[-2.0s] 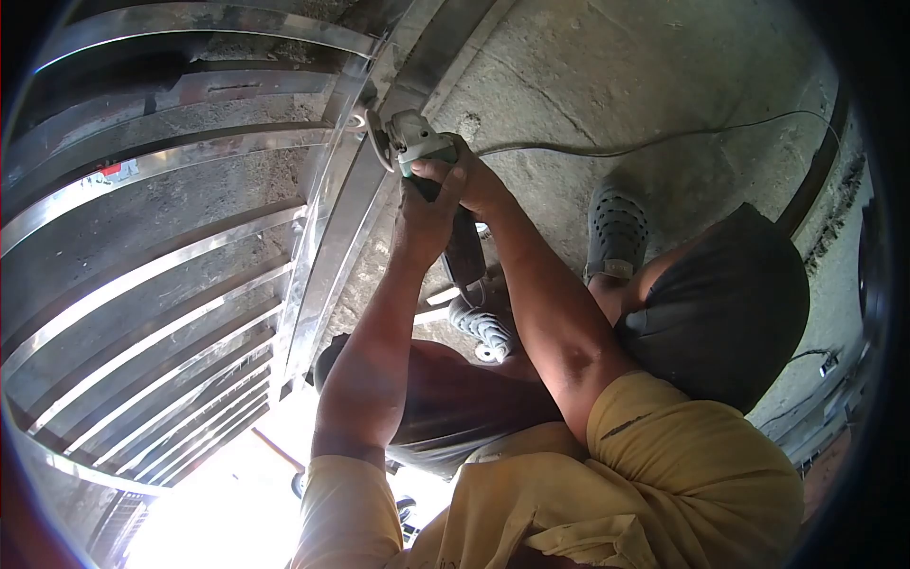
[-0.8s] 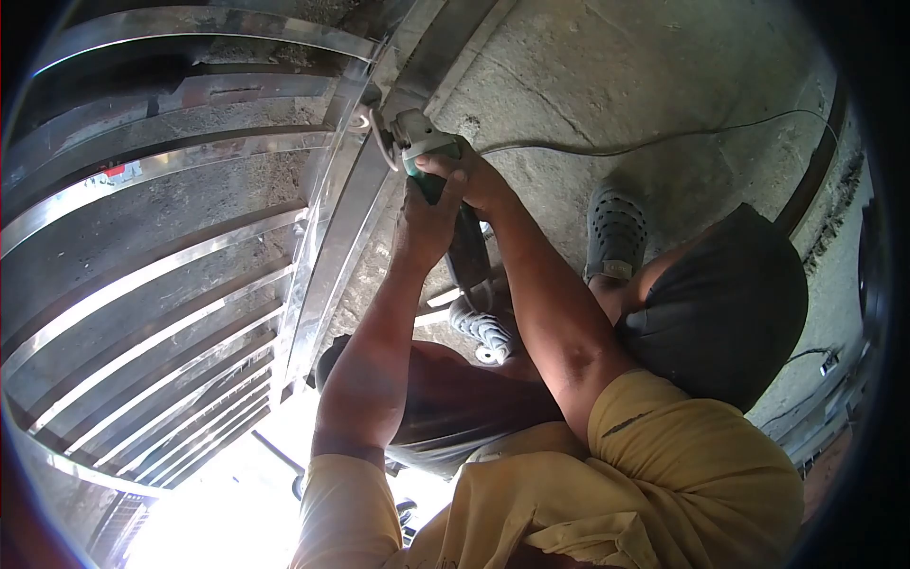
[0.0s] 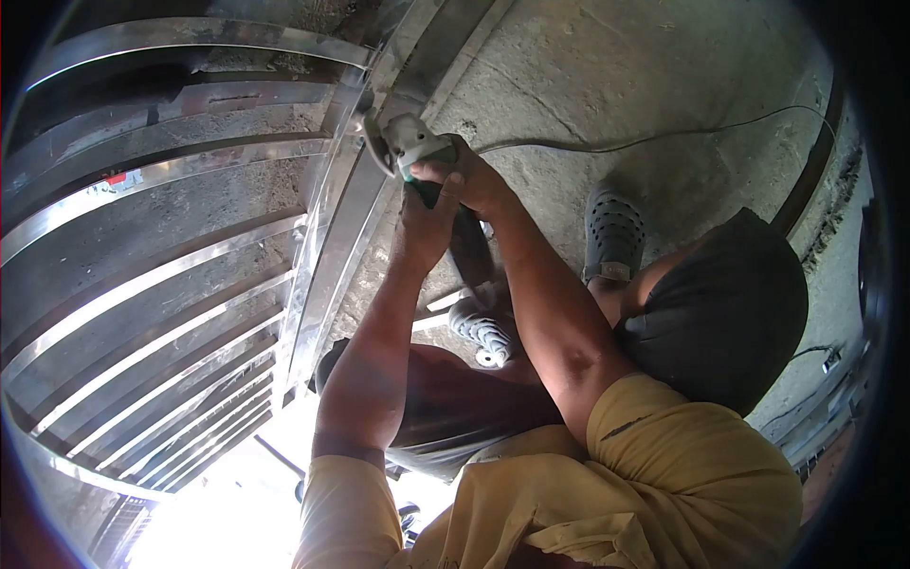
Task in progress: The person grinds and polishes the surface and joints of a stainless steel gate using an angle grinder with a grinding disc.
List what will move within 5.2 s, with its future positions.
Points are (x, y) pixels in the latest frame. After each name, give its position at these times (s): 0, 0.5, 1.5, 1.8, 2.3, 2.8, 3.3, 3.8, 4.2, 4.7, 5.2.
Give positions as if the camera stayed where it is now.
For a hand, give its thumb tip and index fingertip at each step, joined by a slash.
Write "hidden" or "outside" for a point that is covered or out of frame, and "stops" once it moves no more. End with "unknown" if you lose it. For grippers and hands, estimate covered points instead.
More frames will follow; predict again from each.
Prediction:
green and black angle grinder: (441, 196) (418, 183) stops
reddish-brown flap disc: (375, 147) (356, 154) (355, 148) (353, 148) (348, 150) (360, 143) (358, 143) (352, 152) (348, 143) stops
left hand: (458, 178)/(424, 178) (439, 186)/(425, 180) (433, 183)/(423, 180) (433, 181)/(424, 177) (430, 180)/(425, 180) (437, 178)/(431, 183) stops
right hand: (416, 173)/(431, 147) (389, 201)/(425, 140) (388, 196)/(426, 135) (387, 196)/(424, 134) (385, 195)/(420, 134) (392, 193)/(428, 136) unknown

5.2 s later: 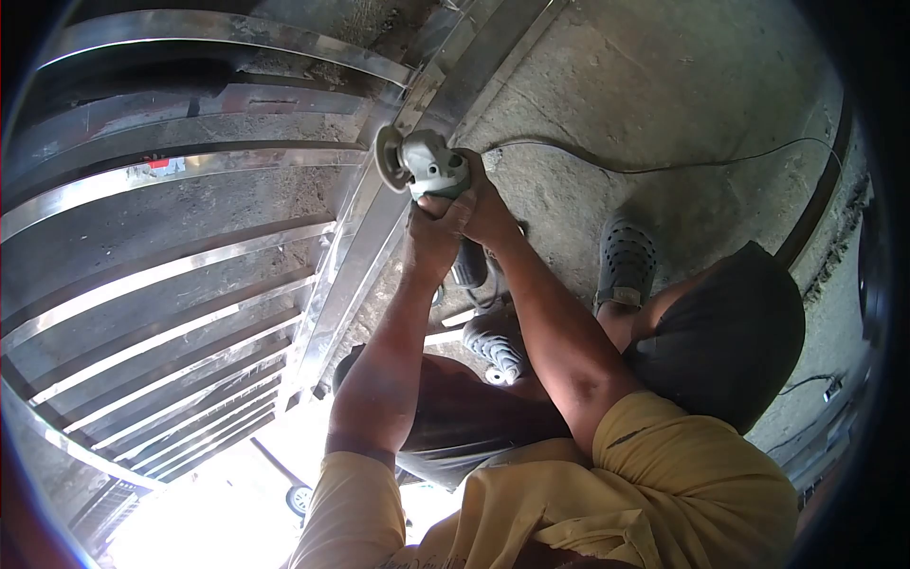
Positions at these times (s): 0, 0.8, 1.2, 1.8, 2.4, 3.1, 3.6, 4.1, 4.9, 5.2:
green and black angle grinder: (448, 195) (457, 202) (457, 205) (473, 197) (402, 291) (473, 416) (495, 439) (508, 470) (580, 384) (516, 436)
reddish-brown flap disc: (388, 158) (398, 160) (396, 163) (399, 175) (259, 147) (295, 493) (353, 455) (387, 499) (480, 357) (375, 421)
left hand: (469, 196)/(454, 194) (480, 194)/(455, 197) (480, 193)/(456, 197) (492, 211)/(464, 204) (460, 353)/(434, 285) (510, 479)/(440, 400) (277, 431)/(271, 404) (272, 423)/(264, 403) (486, 379)/(487, 381) (468, 366)/(464, 358)
right hand: (421, 207)/(453, 155) (433, 199)/(457, 159) (431, 201)/(459, 157) (447, 199)/(456, 151) (391, 289)/(334, 221) (471, 402)/(452, 293) (496, 471)/(432, 375) (526, 512)/(432, 398) (552, 380)/(515, 336) (486, 455)/(460, 380)

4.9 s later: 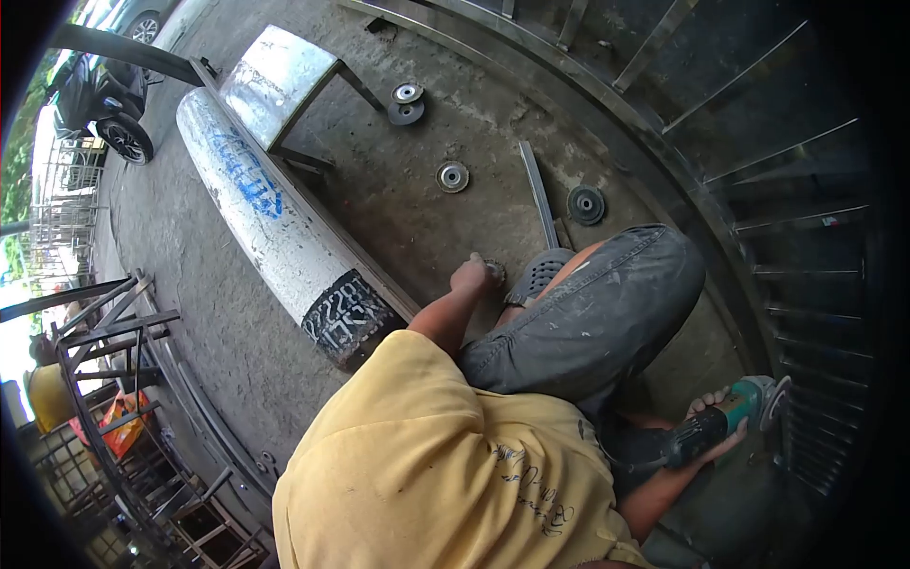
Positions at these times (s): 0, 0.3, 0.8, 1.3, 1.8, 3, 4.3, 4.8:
green and black angle grinder: (715, 422) (724, 415) (745, 403) (754, 401) (703, 317) (698, 357) (716, 367) (722, 346)
reddish-brown flap disc: (775, 403) (790, 389) (801, 390) (808, 376) (792, 247) (768, 336) (796, 353) (812, 302)
left hand: (490, 269)/(476, 266) (510, 251)/(508, 241) (526, 217)/(524, 206) (564, 178)/(564, 170) (712, 196)/(699, 173) (771, 353)/(760, 309) (765, 364)/(761, 295) (774, 334)/(766, 239)
right hand: (746, 417)/(730, 386) (754, 416)/(737, 374) (769, 416)/(753, 365) (767, 405)/(763, 364) (769, 430)/(781, 366) (708, 348)/(690, 311) (714, 411)/(683, 355) (690, 392)/(683, 355)

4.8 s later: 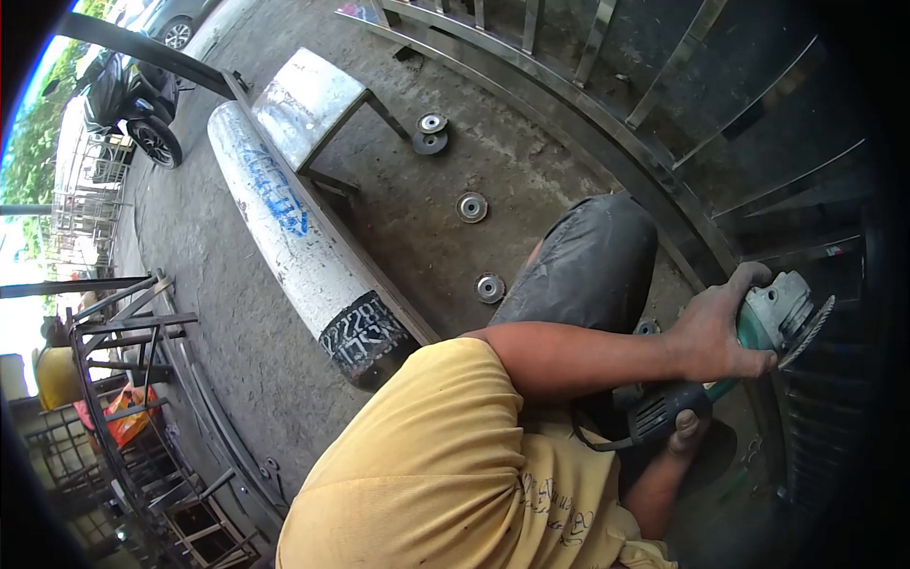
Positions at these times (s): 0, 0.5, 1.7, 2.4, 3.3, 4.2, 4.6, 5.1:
green and black angle grinder: (715, 377) (723, 370) (727, 371) (721, 399) (758, 412) (767, 403) (767, 383) (762, 391)
reddish-brown flap disc: (806, 333) (806, 344) (793, 348) (747, 414) (811, 386) (812, 384) (812, 392) (811, 401)
long silver metal bar: (604, 236) (604, 236) (604, 236) (604, 236) (604, 236) (613, 271) (643, 310) (643, 310)
short brownish metal bar: (603, 280) (603, 280) (603, 280) (603, 280) (603, 280) (634, 283) hidden hidden
left hand: (762, 365)/(760, 274) (758, 386)/(773, 288) (761, 383)/(765, 303) (731, 436)/(752, 410) (686, 272)/(710, 229) (622, 345)/(619, 329) (674, 331)/(665, 320) (793, 370)/(774, 366)
right hand: (683, 421)/(680, 385) (681, 413)/(691, 369) (702, 410)/(711, 352) (721, 406)/(720, 385) (766, 420)/(750, 396) (780, 408)/(764, 383) (770, 392)/(761, 373) (770, 408)/(767, 396)

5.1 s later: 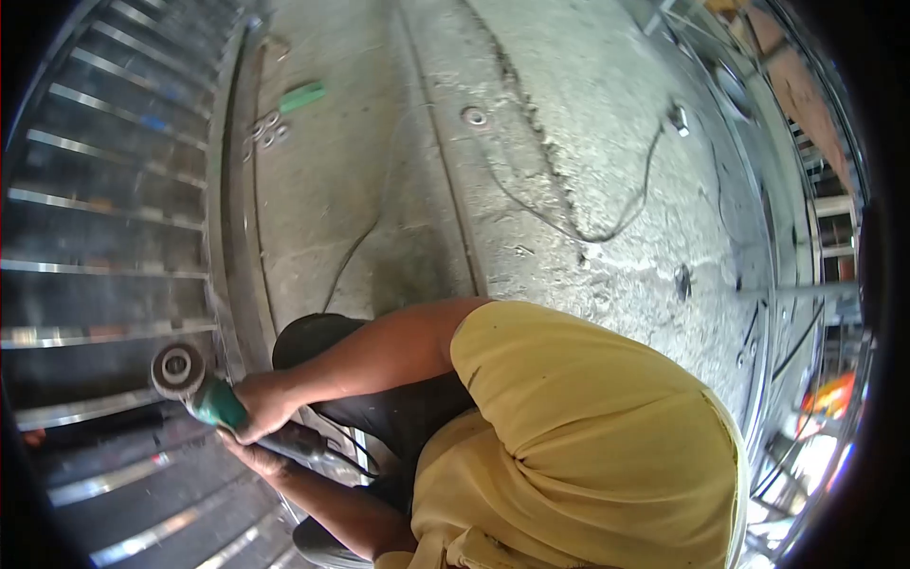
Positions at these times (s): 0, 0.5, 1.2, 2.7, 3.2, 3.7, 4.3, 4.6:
green and black angle grinder: (249, 420) (235, 455) (263, 530) (242, 532) (261, 519) (254, 521) (246, 564) (242, 557)
reddish-brown flap disc: (176, 368) (167, 454) (195, 534) (212, 477) (250, 496) (248, 503) (172, 538) (171, 533)
small metal pin: hidden hidden hidden hidden (226, 530) (215, 547) (204, 565) (206, 563)
left hand: (215, 432)/(230, 401) (211, 466)/(211, 434) (249, 539)/(250, 524) (271, 524)/(212, 534) (286, 520)/(243, 525) (277, 520)/(235, 527) (253, 548)/outside (241, 547)/(206, 566)
right hand: (245, 443)/(244, 423) (262, 440)/(256, 416) (527, 242)/(528, 233) (365, 118)/(354, 109) (223, 535)/(216, 524) (229, 525)/(212, 531) outside/(142, 516) (181, 566)/(139, 515)

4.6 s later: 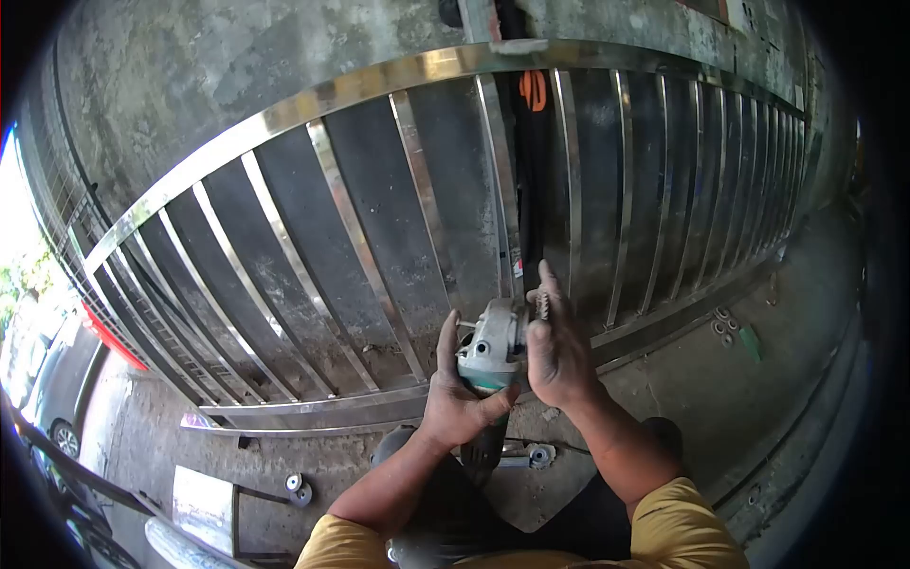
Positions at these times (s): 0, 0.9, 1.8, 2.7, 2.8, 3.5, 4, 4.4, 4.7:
green and black angle grinder: (489, 381) (497, 401) (504, 403) (505, 405) (502, 403) (490, 389) (528, 386) (551, 407) (559, 439)
reddish-brown flap disc: (542, 309) (526, 305) (533, 315) (538, 343) (539, 362) (540, 434) hidden hidden hidden
left hand: (517, 390)/(449, 315) (494, 360)/(494, 332) (507, 366)/(501, 337) (515, 353)/(496, 319) (515, 356)/(492, 317) (477, 354)/(448, 320) (485, 352)/(476, 325) (522, 355)/(529, 336) (503, 399)/(507, 387)
right hand: (537, 322)/(549, 266) (568, 292)/(590, 236) (537, 336)/(543, 321) (545, 306)/(544, 301) (540, 315)/(542, 308) (549, 364)/(537, 373) (568, 318)/(535, 324) (599, 356)/(569, 337) (571, 382)/(545, 385)

